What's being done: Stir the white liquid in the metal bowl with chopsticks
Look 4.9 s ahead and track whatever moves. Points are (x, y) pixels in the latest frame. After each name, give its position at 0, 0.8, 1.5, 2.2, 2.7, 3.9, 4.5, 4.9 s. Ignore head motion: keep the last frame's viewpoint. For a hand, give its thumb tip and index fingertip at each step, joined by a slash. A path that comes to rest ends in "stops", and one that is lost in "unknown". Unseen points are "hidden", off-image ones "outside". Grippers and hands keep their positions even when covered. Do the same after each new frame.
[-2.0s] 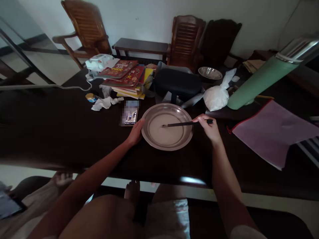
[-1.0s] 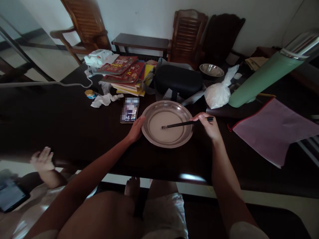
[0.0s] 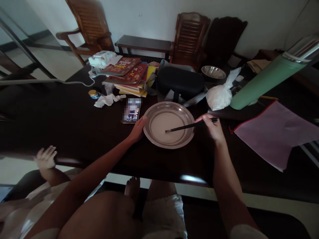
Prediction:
pair of black chopsticks: (192, 125) (195, 121) (198, 121) (198, 122) (192, 125) (196, 121) (189, 123) (189, 124)

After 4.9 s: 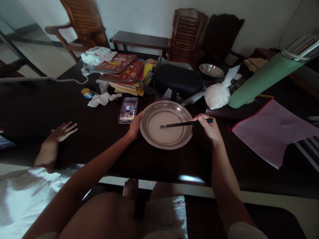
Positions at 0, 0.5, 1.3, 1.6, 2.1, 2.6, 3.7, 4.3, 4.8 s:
pair of black chopsticks: (187, 123) (197, 122) (192, 126) (195, 125) (187, 123) (195, 122) (194, 125) (196, 123) (190, 122)

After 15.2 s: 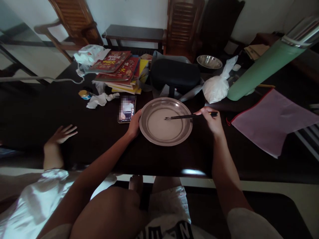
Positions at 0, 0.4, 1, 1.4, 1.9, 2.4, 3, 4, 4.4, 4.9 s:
left hand: (143, 111)/(149, 111) (143, 111)/(149, 111) (142, 110)/(149, 112) (145, 112)/(150, 109) (141, 111)/(144, 117) stops

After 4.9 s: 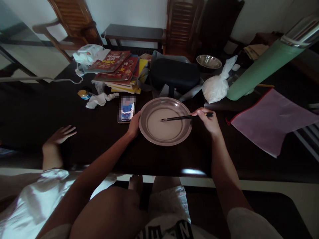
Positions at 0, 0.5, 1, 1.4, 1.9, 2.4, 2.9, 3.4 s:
pair of black chopsticks: (187, 118) (194, 119) (185, 119) (186, 117) (192, 119) (185, 119) (192, 117) (188, 121)

